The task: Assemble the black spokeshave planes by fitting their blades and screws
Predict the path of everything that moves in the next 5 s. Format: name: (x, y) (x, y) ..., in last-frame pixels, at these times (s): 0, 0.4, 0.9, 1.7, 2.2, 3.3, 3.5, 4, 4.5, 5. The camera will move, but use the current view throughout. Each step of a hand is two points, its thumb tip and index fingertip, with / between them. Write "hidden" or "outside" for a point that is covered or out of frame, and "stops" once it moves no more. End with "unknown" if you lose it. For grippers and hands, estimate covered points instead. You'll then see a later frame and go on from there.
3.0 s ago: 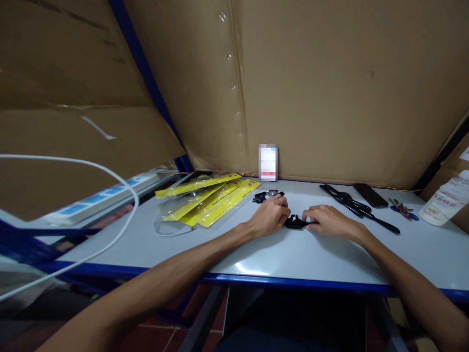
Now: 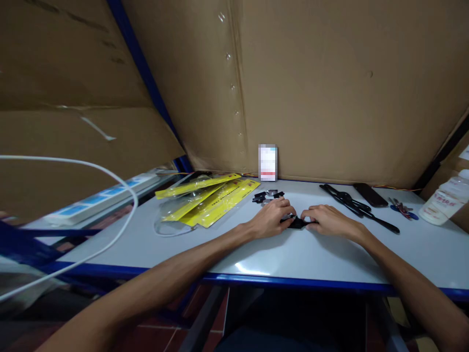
black spokeshave plane: (298, 223) (298, 223) (298, 223) (294, 223) (298, 221) (313, 201) stops
black spokeshave plane: (344, 197) (344, 197) (344, 197) (344, 197) (344, 197) (344, 197) (344, 197) (348, 190) (312, 214) (298, 227)
left hand: (293, 218)/(296, 217) (292, 219)/(297, 217) (293, 219)/(298, 217) (281, 194)/(288, 194) (282, 200)/(289, 200) unknown
right hand: (309, 226)/(303, 223) (309, 226)/(303, 224) (309, 226)/(303, 224) (308, 227)/(304, 224) (314, 229)/(312, 226) (361, 200)/(358, 199) (361, 202)/(356, 200) (359, 198)/(358, 198) (326, 224)/(335, 221) (313, 236)/(322, 233)

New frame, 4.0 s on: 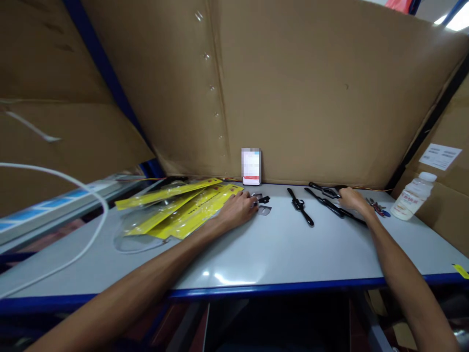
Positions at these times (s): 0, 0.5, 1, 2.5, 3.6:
black spokeshave plane: (331, 193) (296, 217) (283, 231) stops
left hand: (256, 206)/(257, 202) (239, 193)/(245, 191) (243, 205)/(246, 202) (277, 222)/(279, 223) (253, 205)/(258, 201)
right hand: (340, 200)/(340, 199) (310, 226)/(319, 222) (298, 238)/(306, 235) (294, 233)/(300, 234) (294, 233)/(300, 235)

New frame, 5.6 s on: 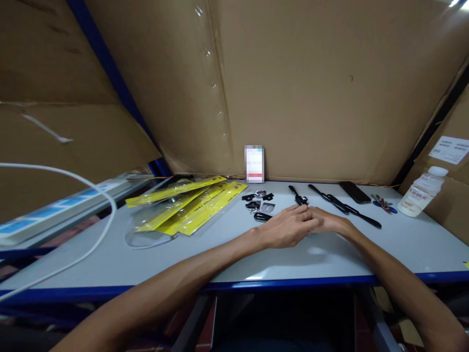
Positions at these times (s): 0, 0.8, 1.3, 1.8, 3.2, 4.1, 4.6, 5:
slotted steel blade: (267, 207) (267, 207) (267, 207) (267, 207) hidden hidden (286, 214) (285, 217)
left hand: (308, 230)/(316, 227) (306, 231)/(323, 230) (310, 232)/(323, 228) (270, 196)/(269, 193) (268, 205)/(264, 203) (263, 193)/(270, 193) (282, 208)/(285, 213) (283, 210)/(288, 215)

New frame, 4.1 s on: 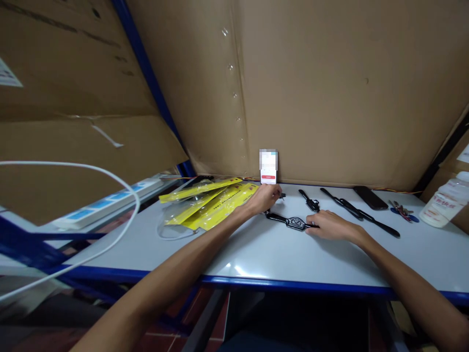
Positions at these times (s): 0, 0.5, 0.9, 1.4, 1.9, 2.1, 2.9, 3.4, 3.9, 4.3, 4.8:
slotted steel blade: hidden (297, 216) (296, 219) (296, 223) stops
left hand: (275, 195)/(282, 195) (294, 210)/(297, 215) (294, 212)/(299, 218) (297, 219)/(298, 221) (297, 215)/(297, 218) (297, 218)/(297, 220) (300, 220)/(299, 222) (298, 222)/(298, 225) (299, 223)/(297, 226) (276, 188)/(278, 190) (262, 198)/(262, 197)

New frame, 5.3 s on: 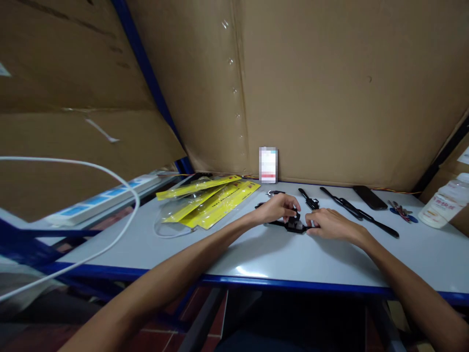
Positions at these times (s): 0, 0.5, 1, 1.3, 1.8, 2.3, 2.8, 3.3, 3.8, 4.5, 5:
left hand: (297, 215)/(299, 213) (297, 216)/(295, 215) (291, 221)/(292, 223) (289, 221)/(291, 223) (263, 185)/(267, 186) (265, 195)/(274, 189) (262, 195)/(264, 197) (296, 214)/(295, 215) (292, 221)/(296, 225) (295, 220)/(296, 225) (296, 217)/(296, 222)

